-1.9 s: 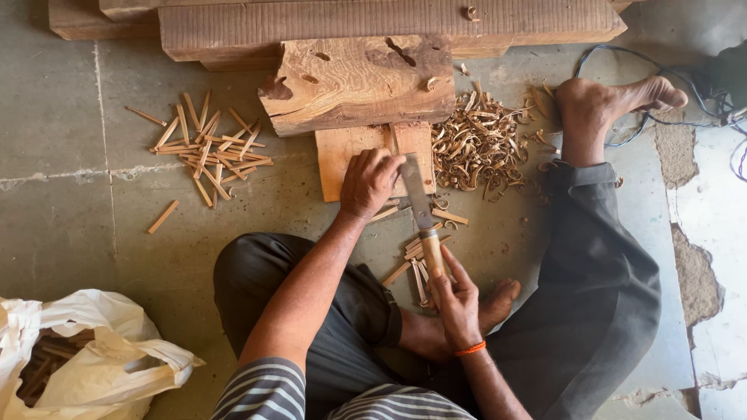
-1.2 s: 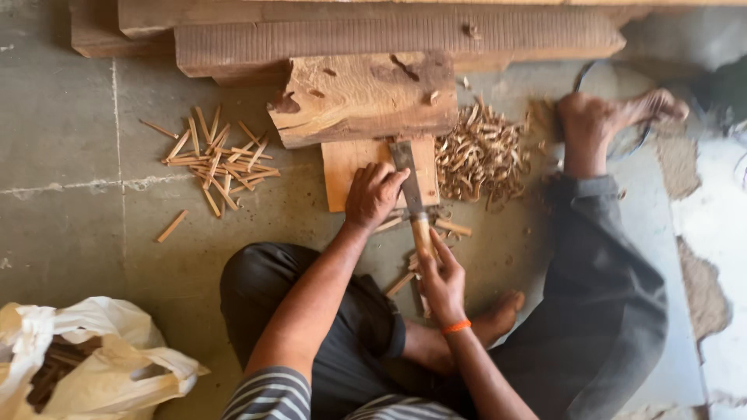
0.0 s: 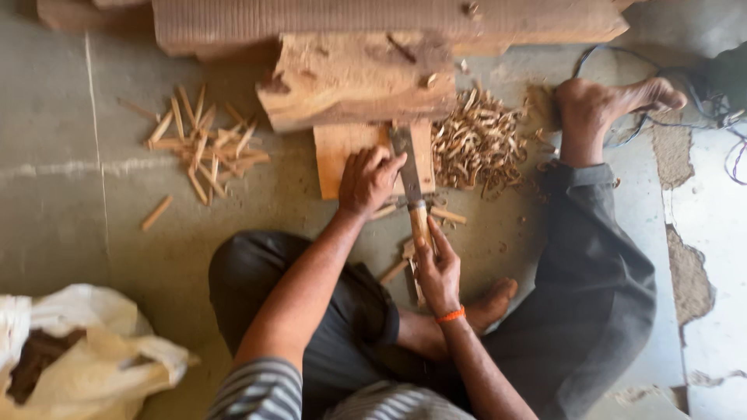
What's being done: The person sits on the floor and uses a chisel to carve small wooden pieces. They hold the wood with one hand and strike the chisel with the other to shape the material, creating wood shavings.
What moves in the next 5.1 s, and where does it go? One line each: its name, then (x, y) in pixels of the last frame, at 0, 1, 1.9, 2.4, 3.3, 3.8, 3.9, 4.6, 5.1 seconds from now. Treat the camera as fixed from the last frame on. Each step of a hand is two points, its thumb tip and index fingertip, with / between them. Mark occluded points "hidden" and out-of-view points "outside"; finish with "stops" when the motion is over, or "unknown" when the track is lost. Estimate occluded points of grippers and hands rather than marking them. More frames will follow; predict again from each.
wooden-handled chisel: (416, 203) (436, 252) (432, 263) (544, 256) (511, 253) (484, 249) (472, 248) (445, 245) (425, 228)
thin tapered wooden peg: hidden (320, 134) (287, 156) stops
pale wooden peg: (383, 211) (383, 211) (383, 211) (378, 214) (390, 183) (402, 147) stops
left hand: (396, 173)/(402, 164) (310, 151)/(306, 149) (462, 142)/(464, 123) (373, 230)/(369, 219) (390, 209)/(388, 195) (408, 174)/(403, 157) (409, 176)/(406, 160) (409, 173)/(408, 163) (406, 170)/(412, 167)
right hand: (421, 245)/(431, 223) (447, 291)/(445, 266) (438, 302)/(431, 277) (542, 289)/(521, 266) (508, 289)/(490, 274) (481, 288)/(478, 263) (476, 289)/(477, 263) (451, 289)/(459, 261) (426, 258)/(437, 227)

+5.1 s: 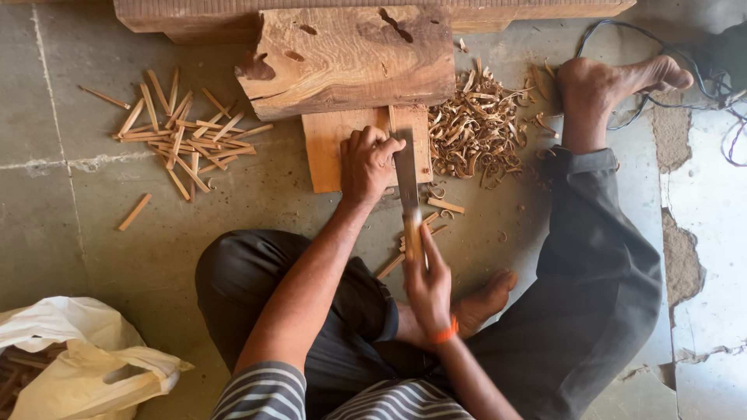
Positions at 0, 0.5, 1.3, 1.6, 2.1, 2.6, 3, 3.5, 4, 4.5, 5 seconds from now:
wooden-handled chisel: (411, 212) (414, 197) (431, 223) (424, 226) (411, 188) (464, 201) (441, 228) (422, 203) (411, 193) (456, 220) (425, 219)
left hand: (393, 149)/(399, 146) (392, 154)/(403, 146) (397, 152)/(393, 132) (392, 149)/(398, 143) (391, 149)/(401, 137) (399, 155)/(402, 137) (398, 152)/(399, 141) (394, 153)/(402, 150) (392, 159)/(401, 150) (401, 150)/(396, 137) (391, 148)/(399, 148)
right hand: (412, 243)/(423, 211) (414, 230)/(425, 204) (435, 266)/(441, 238) (428, 269)/(437, 242) (410, 227)/(424, 200) (463, 239)/(462, 215) (448, 271)/(453, 242) (429, 247)/(436, 221) (416, 219)/(423, 194) (455, 265)/(465, 235) (433, 260)/(440, 234)

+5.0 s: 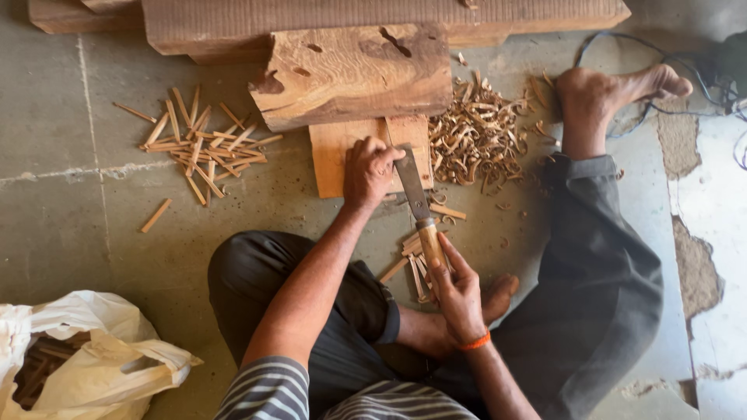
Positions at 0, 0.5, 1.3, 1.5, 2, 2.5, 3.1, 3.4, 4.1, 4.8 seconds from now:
wooden-handled chisel: (425, 223) (410, 197) (460, 217) (457, 220) (437, 225) (430, 232) (433, 233) (434, 233) (424, 220) (442, 207)
right hand: (433, 263)/(441, 237) (414, 235)/(425, 209) (467, 260)/(469, 235) (461, 263)/(466, 237) (444, 268)/(449, 240) (440, 273)/(443, 247) (444, 276)/(451, 250) (444, 275)/(451, 250) (431, 257)/(438, 229) (448, 249)/(452, 223)

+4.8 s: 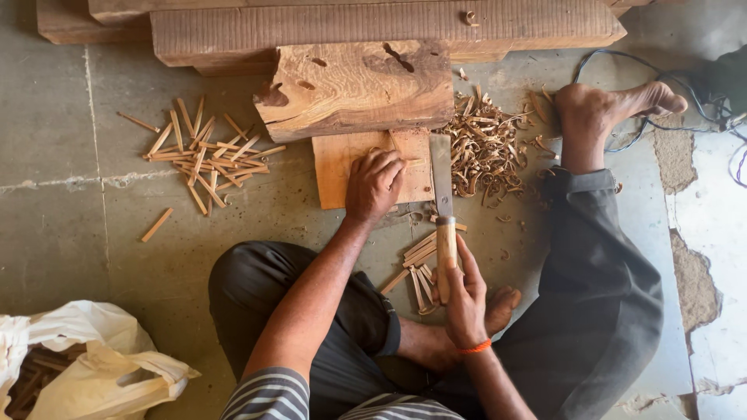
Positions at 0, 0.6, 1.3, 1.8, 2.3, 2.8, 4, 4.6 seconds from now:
wooden-handled chisel: (445, 219) (418, 209) (463, 236) (450, 239) (443, 240) (433, 236) (455, 222) (424, 233)
pale wooden peg: (393, 142) hidden hidden (407, 152) (415, 177) (395, 147) (411, 172) (401, 147)
left hand: (402, 170)/(400, 163) (395, 171)/(398, 153) (402, 168)/(392, 155) (407, 181)/(412, 170) (403, 178)/(398, 175) (398, 173)/(395, 166) (401, 175)/(401, 162) (393, 170)/(387, 140)
right hand: (450, 262)/(455, 236) (426, 243)/(432, 219) (466, 282)/(473, 255) (454, 281)/(462, 255) (448, 280)/(454, 254) (440, 278)/(445, 252) (455, 264)/(457, 239) (436, 274)/(438, 249)

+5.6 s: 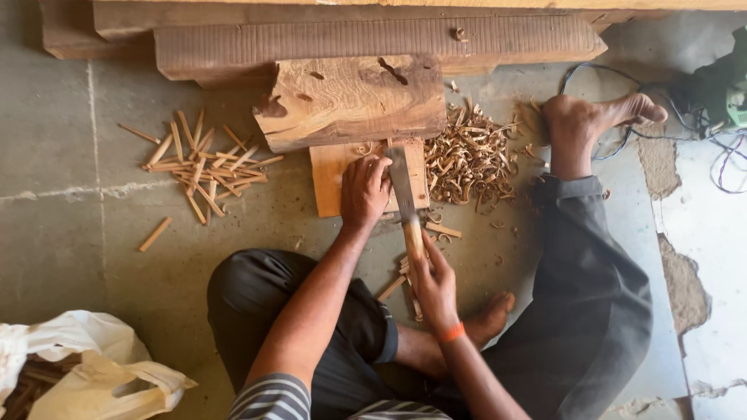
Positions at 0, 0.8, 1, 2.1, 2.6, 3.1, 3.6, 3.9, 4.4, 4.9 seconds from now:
wooden-handled chisel: (410, 220) (531, 252) (574, 270) (540, 255) (537, 257) (536, 259) (542, 258) (538, 256) (532, 257) (529, 258)
pale wooden peg: (390, 149) (298, 186) (273, 196) stops
thin brown wooden strip: hidden hidden (417, 247) (436, 233) (423, 215) (429, 219) (477, 219) (499, 219) stops
flat wooden stick: (391, 288) (391, 288) (391, 288) (391, 288) (391, 288) (391, 288) (391, 288) (398, 279) (409, 263) (401, 218)
left hand: (388, 178)/(385, 160) (314, 208)/(311, 211) (395, 235)/(395, 226) (433, 230)/(431, 215) (416, 209)/(422, 200) (428, 224)/(428, 214) (444, 216)/(439, 213) (402, 282)/(413, 254) (411, 265)/(410, 247) (403, 230)/(398, 213)
right hand: (416, 247)/(420, 224) (521, 299)/(509, 280) (549, 304)/(544, 281) (529, 291)/(518, 284) (527, 293)/(516, 282) (528, 294)/(516, 283) (531, 291)/(519, 284) (533, 292)/(519, 280) (526, 293)/(514, 283) (521, 292)/(511, 286)

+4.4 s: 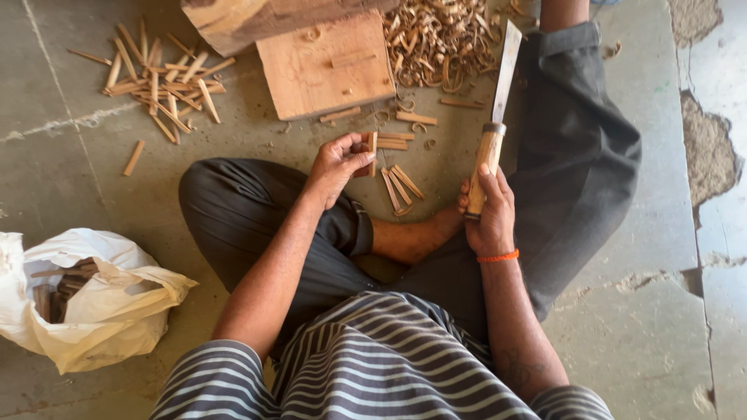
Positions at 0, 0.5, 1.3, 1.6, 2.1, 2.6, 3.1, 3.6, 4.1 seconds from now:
wooden-handled chisel: (495, 127) (493, 130) (462, 130) (451, 128) (413, 128) (411, 128) (405, 113) (420, 90) (419, 126)
flat wooden stick: (372, 154) (345, 95) (337, 6) (331, 14) (325, 7) outside outside outside outside
left hand: (371, 154)/(372, 137) (353, 113)/(348, 95) (365, 46)/(358, 41) (371, 65)/(364, 38) (375, 62)/(373, 40) (368, 54)/(370, 38) (369, 54)/(376, 52) (375, 56)/(370, 46) (376, 62)/(370, 31)
right hand: (486, 167)/(477, 161) (483, 168)/(475, 165) (456, 171)/(457, 159) (447, 171)/(455, 147) (422, 169)/(431, 143) (419, 169)/(430, 144) (410, 151)/(422, 123) (424, 130)/(430, 108) (425, 168)/(437, 141)

